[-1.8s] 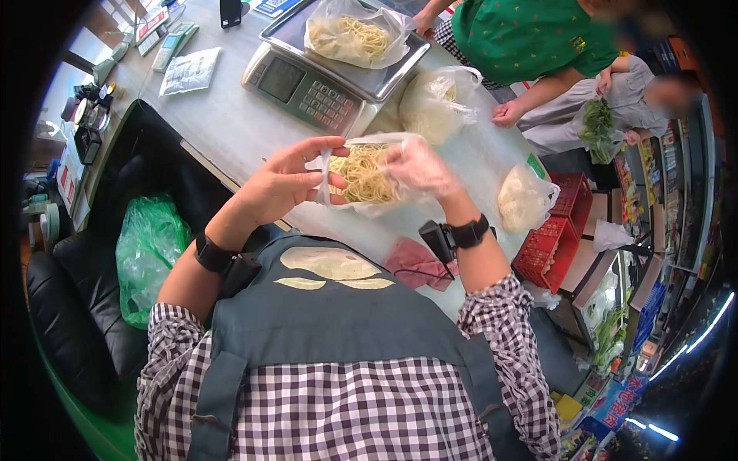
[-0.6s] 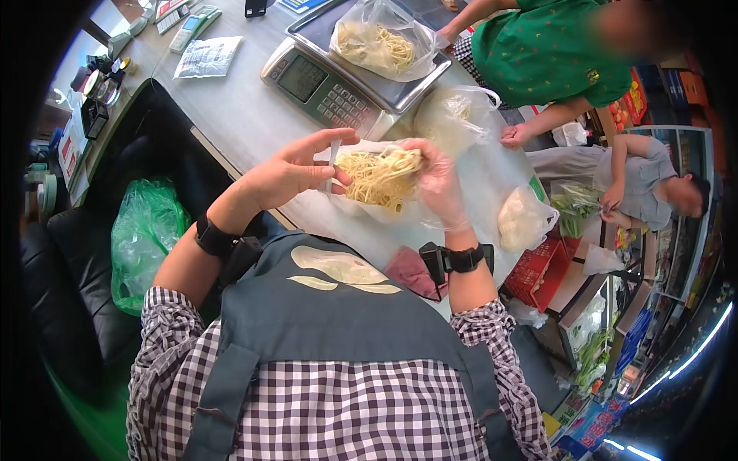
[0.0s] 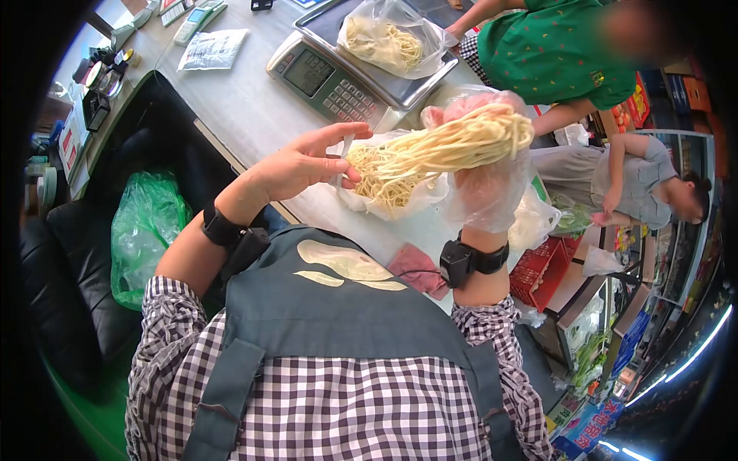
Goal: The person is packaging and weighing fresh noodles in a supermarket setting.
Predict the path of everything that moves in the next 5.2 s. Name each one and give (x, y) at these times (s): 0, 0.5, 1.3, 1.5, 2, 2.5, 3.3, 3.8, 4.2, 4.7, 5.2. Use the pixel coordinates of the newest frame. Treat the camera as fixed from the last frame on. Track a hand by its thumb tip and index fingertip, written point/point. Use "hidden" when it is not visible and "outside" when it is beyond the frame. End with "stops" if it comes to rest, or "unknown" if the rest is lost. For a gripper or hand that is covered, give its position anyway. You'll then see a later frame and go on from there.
white plastic bag of noodles: (390, 184) (376, 174) (382, 151) (382, 151) (379, 182) (382, 171) (382, 171) (382, 171) (382, 171) (383, 175) (384, 178)
clear plastic bag of noodles: (390, 41) (390, 41) (400, 44) (403, 45) (394, 36) (394, 36) (408, 27) (389, 27) (390, 37) stops
handful of noodles: (467, 141) (554, 131) (546, 156) (497, 161) (402, 164) (527, 158) outside (394, 43) stops
handful of noodles: hidden hidden hidden hidden hidden hidden hidden hidden hidden (363, 171) (385, 167)
left hand: (348, 163)/(368, 130) (342, 145)/(360, 120) (394, 25)/outside (395, 31)/(386, 13) (358, 182)/(355, 168) (350, 123)/(350, 116) (371, 11)/outside (355, 12)/outside (341, 184)/(371, 145) (345, 179)/(359, 158) (342, 167)/(357, 146)
right hand: (510, 127)/(489, 108) (636, 143)/(623, 122) (622, 192)/(604, 161) (553, 158)/(525, 133) (411, 162)/(413, 146) (568, 129)/(556, 118) outside (417, 43)/(417, 33) (408, 157)/(402, 146) (376, 196)/(391, 162) (400, 178)/(402, 157)

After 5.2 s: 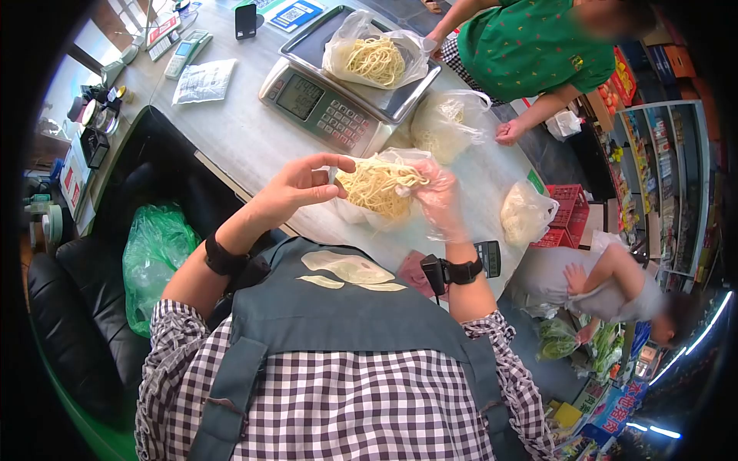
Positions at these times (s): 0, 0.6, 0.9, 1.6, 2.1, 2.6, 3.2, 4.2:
handful of noodles: (383, 182) (419, 158) (470, 122) outside (378, 59) stops
left hand: (341, 189)/(353, 167) (341, 184)/(353, 162) (335, 171)/(346, 152) (363, 30)/(364, 21) (341, 29)/(344, 13) (227, 79)/(229, 69) (346, 206)/(365, 184) (354, 73)/(347, 48)
right hand: (398, 191)/(398, 171) (437, 163)/(436, 138) (515, 110)/(507, 79) outside (380, 46)/(378, 37) (440, 139)/(434, 126) (377, 197)/(379, 187) (535, 62)/(538, 45)

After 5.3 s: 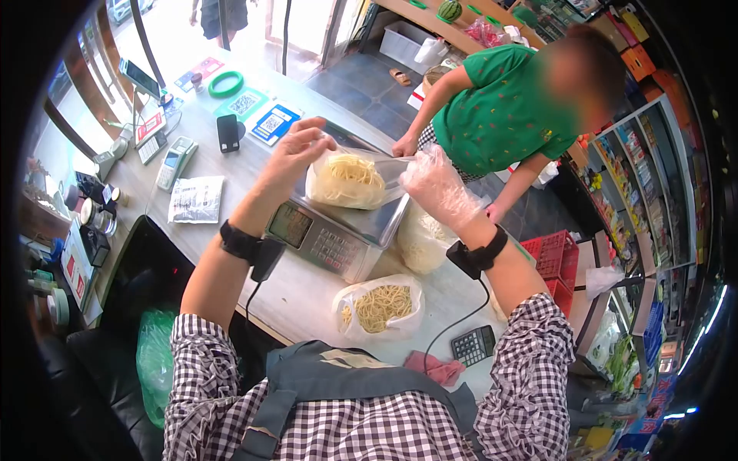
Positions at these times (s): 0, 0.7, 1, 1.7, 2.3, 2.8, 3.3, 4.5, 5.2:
clear plastic bag of noodles: (349, 179) (360, 218) (353, 214) (359, 211) (366, 215) (373, 221) (373, 217) (363, 219) (404, 191)
left hand: (327, 144)/(333, 153) (384, 172)/(379, 202) (378, 186)/(378, 192) (332, 206)/(327, 208) (373, 182)/(371, 181) (378, 199)/(377, 199) (371, 207)/(374, 205) (358, 191)/(353, 203) (449, 131)/(435, 153)
right hand: (416, 181)/(418, 179) (385, 186)/(384, 183) (390, 209)/(388, 205) (394, 199)/(394, 200) (371, 183)/(370, 186) (382, 177)/(384, 178) (389, 195)/(384, 194) (366, 207)/(365, 202) (459, 267)/(456, 259)

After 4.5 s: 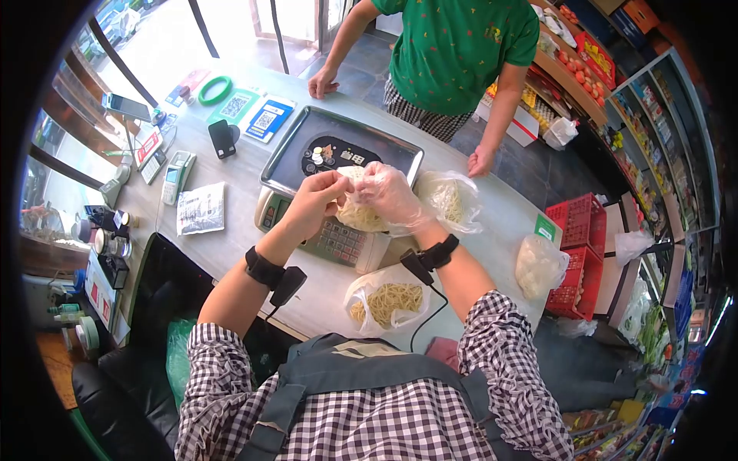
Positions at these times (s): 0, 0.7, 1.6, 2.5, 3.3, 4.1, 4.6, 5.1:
clear plastic bag of noodles: (362, 207) (610, 211) (583, 179) (537, 171) (536, 276) stops
left hand: (348, 181)/(345, 195) (434, 101)/(422, 129) (493, 109)/(489, 121) (482, 141)/(476, 146) (303, 183)/(299, 168) (313, 172)/(306, 161) (384, 327)/(391, 289) (391, 331)/(381, 330)
right hand: (362, 196)/(360, 191) (469, 253)/(466, 242) (493, 289)/(487, 292) (502, 217)/(484, 206) (451, 288)/(426, 283) (430, 300)/(415, 295) (448, 310)/(396, 295) (446, 351)/(403, 333)

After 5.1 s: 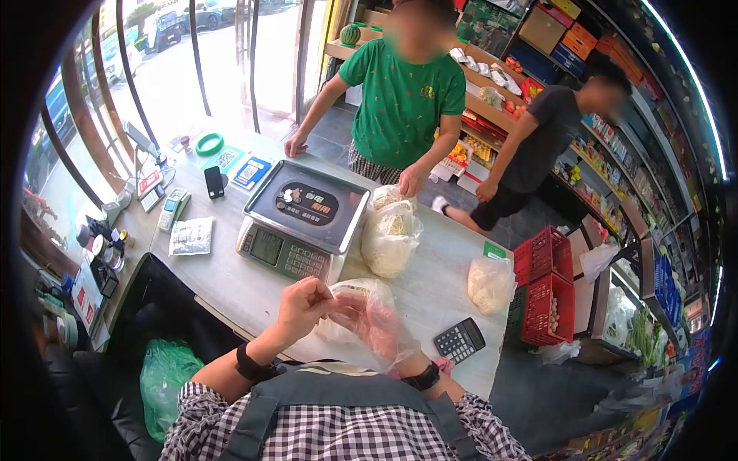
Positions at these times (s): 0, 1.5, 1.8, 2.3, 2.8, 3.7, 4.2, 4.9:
white plastic bag of noodles: (357, 302) (357, 302) (357, 302) (357, 302) (355, 309) (360, 309) (367, 310) (417, 292)
left hand: (335, 303)/(327, 301) (344, 332)/(339, 328) (333, 335)/(331, 315) (339, 337)/(343, 324) (333, 300)/(331, 306) (337, 316)/(345, 314) (337, 308)/(346, 305) (314, 284)/(320, 278)
right hand: (375, 302)/(342, 294) (392, 338)/(362, 323) (380, 351)/(354, 335) (351, 340)/(344, 325) (331, 308)/(330, 303) (363, 314)/(354, 303) (430, 307)/(427, 305) (361, 281)/(357, 268)

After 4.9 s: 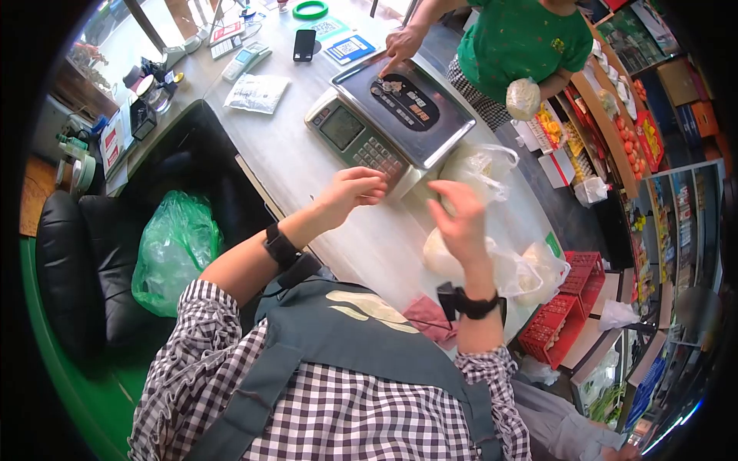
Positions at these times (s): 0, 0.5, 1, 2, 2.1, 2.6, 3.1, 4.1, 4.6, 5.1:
silver coin: hidden hidden (386, 102) (379, 93) (370, 91) (364, 90) stops
left hand: (386, 187)/(394, 182) (323, 135)/(328, 137) (337, 131)/(342, 134) (347, 130)/(353, 135) (348, 131)/(355, 136) (350, 124)/(358, 132) (353, 113)/(365, 124) (350, 106)/(366, 119) (353, 104)/(370, 115) (355, 108)/(372, 123)
right hand: (445, 208)/(448, 192) (375, 110)/(377, 99) (383, 108)/(382, 95) (387, 103)/(380, 88) (382, 101)/(373, 85) (388, 84)/(383, 73) (396, 89)/(393, 82) (397, 98)/(397, 89) (390, 100)/(388, 88) (397, 100)/(389, 84)

